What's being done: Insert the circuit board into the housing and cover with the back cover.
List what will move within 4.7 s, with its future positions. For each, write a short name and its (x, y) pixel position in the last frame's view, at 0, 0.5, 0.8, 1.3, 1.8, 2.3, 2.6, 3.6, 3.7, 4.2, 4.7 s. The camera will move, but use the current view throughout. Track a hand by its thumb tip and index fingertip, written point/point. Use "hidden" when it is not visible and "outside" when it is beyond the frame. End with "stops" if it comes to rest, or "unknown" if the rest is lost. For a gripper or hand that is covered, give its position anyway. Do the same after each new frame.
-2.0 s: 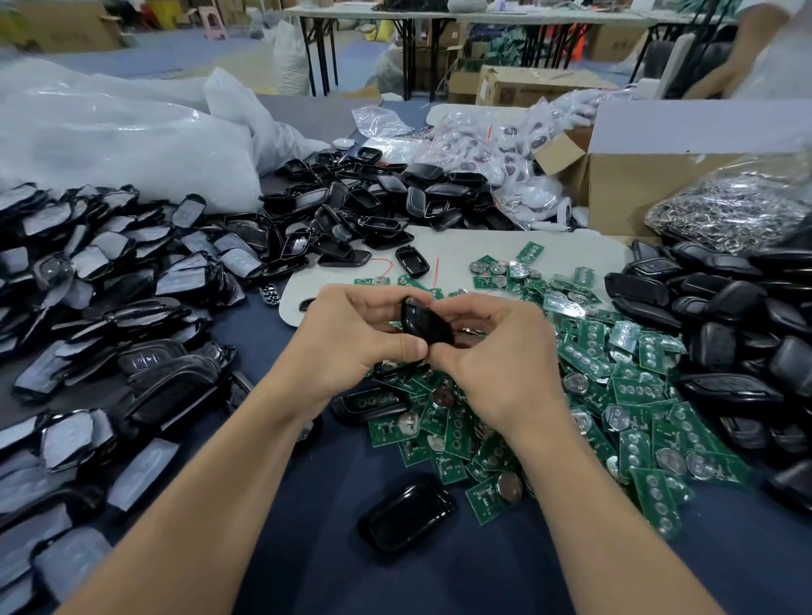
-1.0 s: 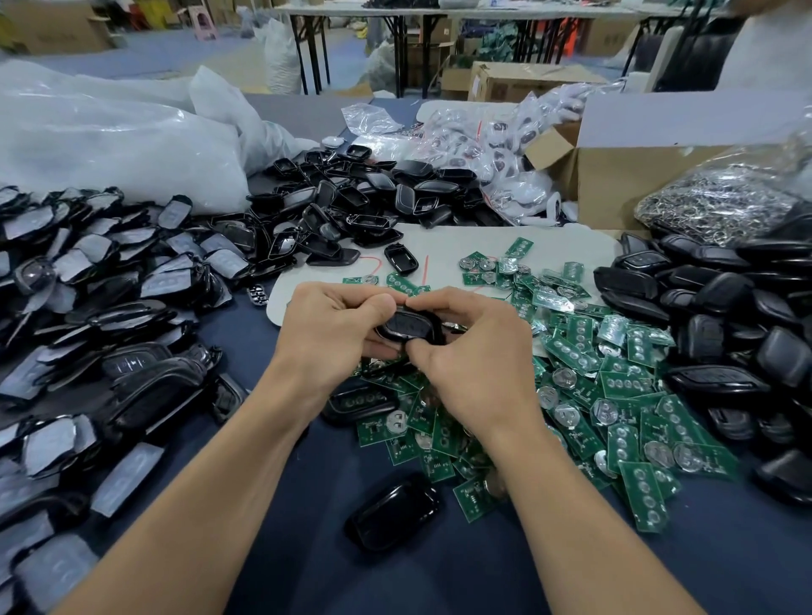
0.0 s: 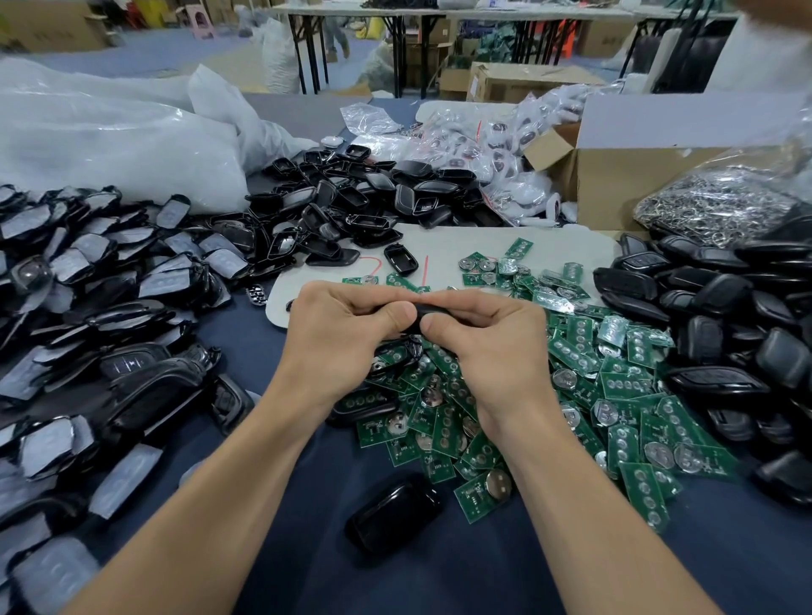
black key fob: (424, 314) (425, 306) (422, 304) (423, 301) (426, 311) (420, 292) (414, 299) hidden hidden hidden hidden
black key fob housing: (401, 259) (401, 259) (401, 259) (401, 259) (401, 259) (401, 259) (401, 259) (401, 259) (394, 255) (371, 261) (352, 268)
left hand: (411, 304)/(424, 286) (417, 302)/(421, 282) (415, 312)/(424, 281) (420, 308)/(422, 273) (404, 301)/(414, 289) (417, 295)/(438, 292) (408, 272)/(430, 289) (291, 261)/(313, 252) (279, 258)/(300, 250) (356, 272)/(362, 262) (331, 257)/(358, 250)
right hand: (417, 321)/(418, 295) (418, 321)/(417, 299) (421, 320)/(422, 289) (423, 315)/(426, 284) (415, 320)/(416, 307) (409, 315)/(413, 317) (392, 327)/(393, 328) (406, 289)/(393, 269) (400, 276)/(385, 258) (380, 270)/(355, 275) (403, 325)/(388, 310)

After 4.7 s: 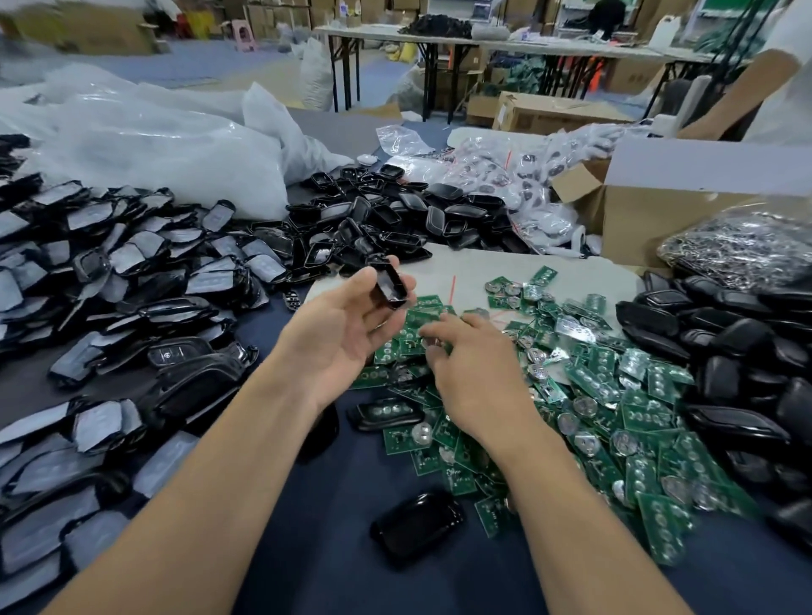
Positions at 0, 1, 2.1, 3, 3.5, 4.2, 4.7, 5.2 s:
black key fob housing: (388, 283) (414, 302) (428, 319) (391, 311) (415, 295) (444, 326) (450, 324) (338, 265)
green circuit board: hidden (443, 325) (519, 300) (438, 319) (451, 323) (447, 332) (448, 329) (336, 259)
left hand: (370, 271)/(395, 267) (406, 297)/(426, 282) (419, 313)/(438, 309) (416, 313)/(421, 287) (404, 302)/(414, 288) (435, 348)/(455, 318) (435, 346)/(458, 320) (345, 273)/(348, 265)
right hand: (430, 341)/(417, 326) (428, 340)/(449, 314) (503, 308)/(512, 281) (444, 330)/(447, 325) (454, 327)/(451, 311) (447, 326)/(453, 325) (445, 323)/(450, 306) (430, 336)/(417, 323)

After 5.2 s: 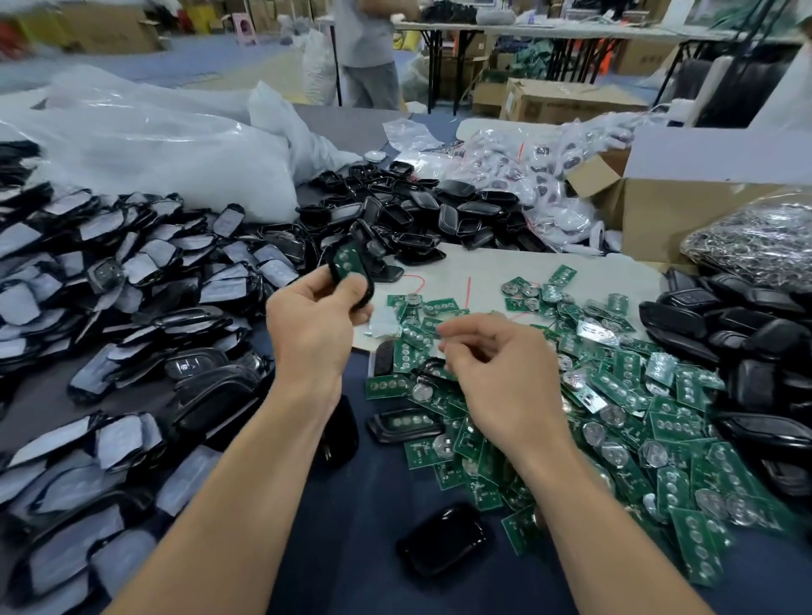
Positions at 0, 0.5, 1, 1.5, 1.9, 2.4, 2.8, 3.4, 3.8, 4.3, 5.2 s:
black key fob housing: (350, 271) (240, 236) (283, 297) (337, 326) (365, 343) (298, 308) (216, 296) (135, 305) (180, 310) (366, 389) (384, 352)
green circuit board: (349, 265) (242, 234) (287, 294) (338, 320) (366, 337) (299, 304) (225, 302) (283, 335) (322, 358) (371, 386) (384, 352)
black key fob shell: (337, 434) (324, 397) (360, 367) (413, 344) (419, 329) (386, 313) (394, 310) stops
black cover with grey pad: (216, 404) (216, 404) (216, 404) (216, 404) (216, 404) (216, 404) (224, 395) (237, 381) (265, 356) (414, 359) (446, 352)
left hand: (357, 279)/(361, 271) (248, 248)/(252, 241) (286, 303)/(291, 284) (345, 339)/(353, 295) (365, 353)/(365, 320) (301, 310)/(291, 278) (219, 301)/(208, 269) (131, 309)/(113, 275) (172, 310)/(160, 280) (412, 345)/(395, 376) (417, 358)/(414, 369)
right hand: (447, 343)/(433, 330) (310, 433)/(325, 390) (349, 362)/(336, 371) (396, 370)/(383, 332) (425, 337)/(424, 337) (433, 359)/(409, 302) (304, 382)/(289, 359) (242, 393)/(229, 376) (289, 359)/(272, 351) (441, 355)/(438, 346) (456, 353)/(447, 350)

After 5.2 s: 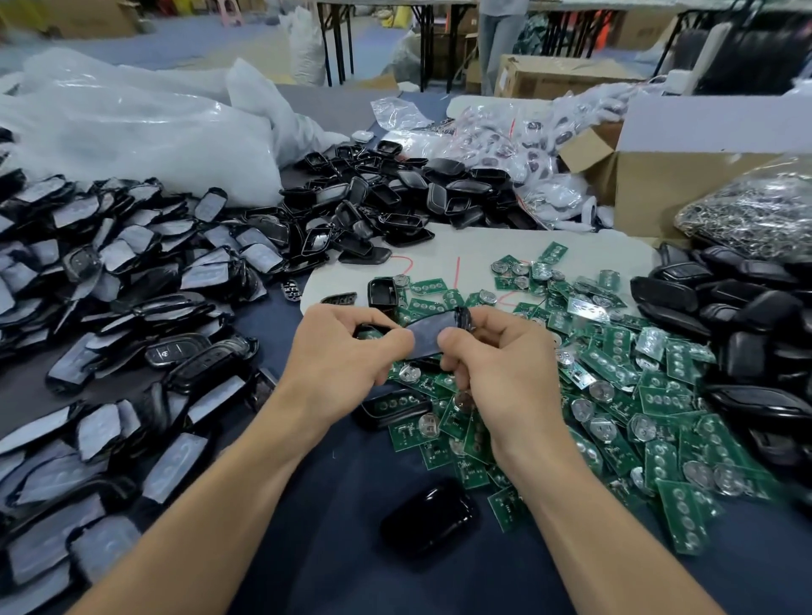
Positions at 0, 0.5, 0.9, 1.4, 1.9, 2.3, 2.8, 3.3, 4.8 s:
black key fob housing: (369, 335) (365, 366) (370, 354) (376, 339) (383, 347) (385, 349) (377, 333) (372, 331) (372, 337)
green circuit board: (369, 335) (371, 337) (373, 338) (376, 341) (382, 348) (385, 350) (377, 333) (372, 332) (370, 338)
black cover with grey pad: (433, 334) (426, 321) (437, 316) (436, 316) (434, 317) (437, 332) (443, 329) (435, 335) (431, 350)
left hand: (403, 340)/(401, 351) (414, 320)/(404, 351) (420, 315)/(419, 299) (412, 350)/(440, 309) (410, 350)/(439, 313) (434, 353)/(444, 308) (423, 331)/(414, 319) (427, 329)/(414, 315) (436, 353)/(434, 334)
right hand: (442, 334)/(433, 331) (422, 346)/(410, 300) (433, 334)/(425, 303) (438, 327)/(423, 301) (437, 330)/(426, 298) (440, 332)/(429, 309) (444, 332)/(436, 309) (446, 326)/(445, 316) (441, 356)/(425, 337)

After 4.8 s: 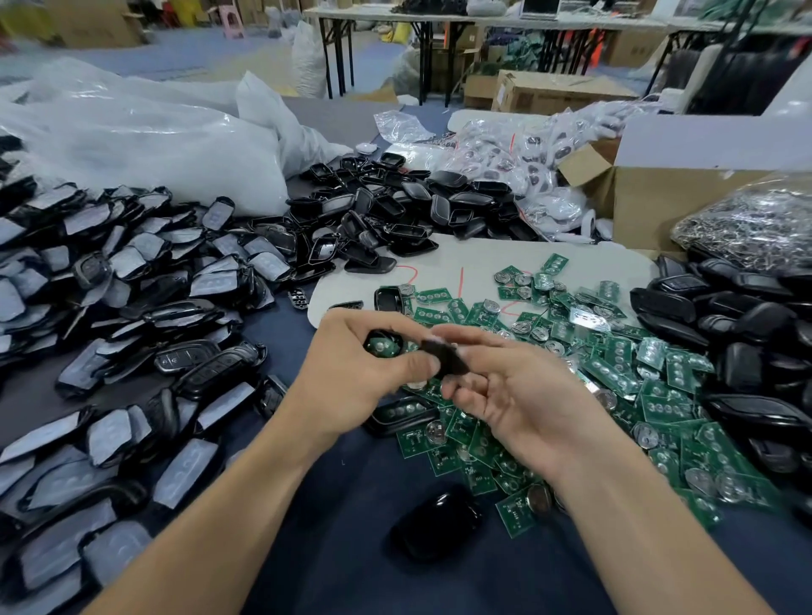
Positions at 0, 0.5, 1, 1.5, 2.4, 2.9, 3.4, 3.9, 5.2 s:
black key fob housing: (383, 344) (371, 333) (379, 336) (361, 321) (403, 343) (419, 350) (422, 351) (414, 344) (421, 354)
green circuit board: (382, 345) (371, 334) (379, 337) (389, 339) (403, 343) (407, 342) (410, 342) (414, 341) hidden
black cover with grey pad: (443, 356) (420, 329) (437, 327) (423, 353) (442, 336) (429, 347) (429, 348) (450, 339) (427, 354)
left hand: (446, 360)/(444, 341) (421, 344)/(408, 352) (433, 341)/(431, 325) (414, 323)/(410, 303) (391, 336)/(408, 300) (406, 355)/(429, 311) (415, 355)/(424, 311) (405, 337)/(420, 300) (410, 367)/(426, 320)
right hand: (449, 363)/(434, 344) (403, 372)/(424, 327) (417, 362)/(426, 306) (427, 372)/(403, 338) (434, 360)/(435, 314) (420, 378)/(416, 326) (421, 379)/(420, 323) (457, 362)/(436, 328) (413, 382)/(425, 302)

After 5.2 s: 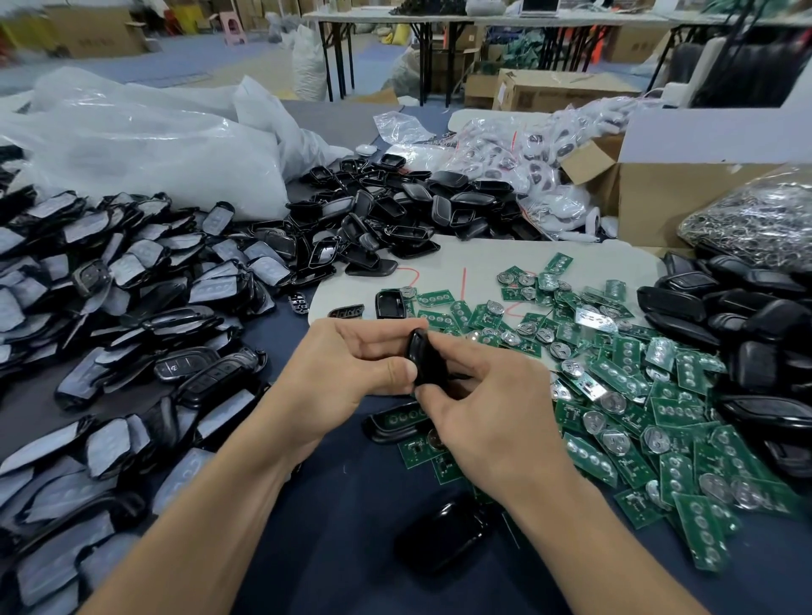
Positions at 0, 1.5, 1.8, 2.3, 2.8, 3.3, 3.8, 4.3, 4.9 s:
black key fob housing: (422, 359) (420, 357) (426, 369) (440, 355) (438, 350) (438, 346) (437, 343) (435, 335) (414, 351)
black cover with grey pad: (429, 359) (427, 356) (428, 366) (441, 351) (439, 345) (439, 342) (439, 340) (436, 333) (416, 348)
left hand: (412, 372)/(427, 324) (424, 376)/(423, 329) (407, 336)/(419, 329) (409, 332)/(425, 316) (416, 336)/(423, 319) (425, 343)/(440, 315) (428, 340)/(437, 311) (444, 331)/(449, 305) (408, 313)/(432, 327)
right hand: (414, 387)/(425, 306) (416, 386)/(414, 321) (427, 390)/(409, 331) (423, 371)/(426, 310) (437, 347)/(430, 328) (435, 351)/(432, 326) (437, 350)/(436, 327) (439, 345)/(439, 322) (412, 363)/(408, 350)

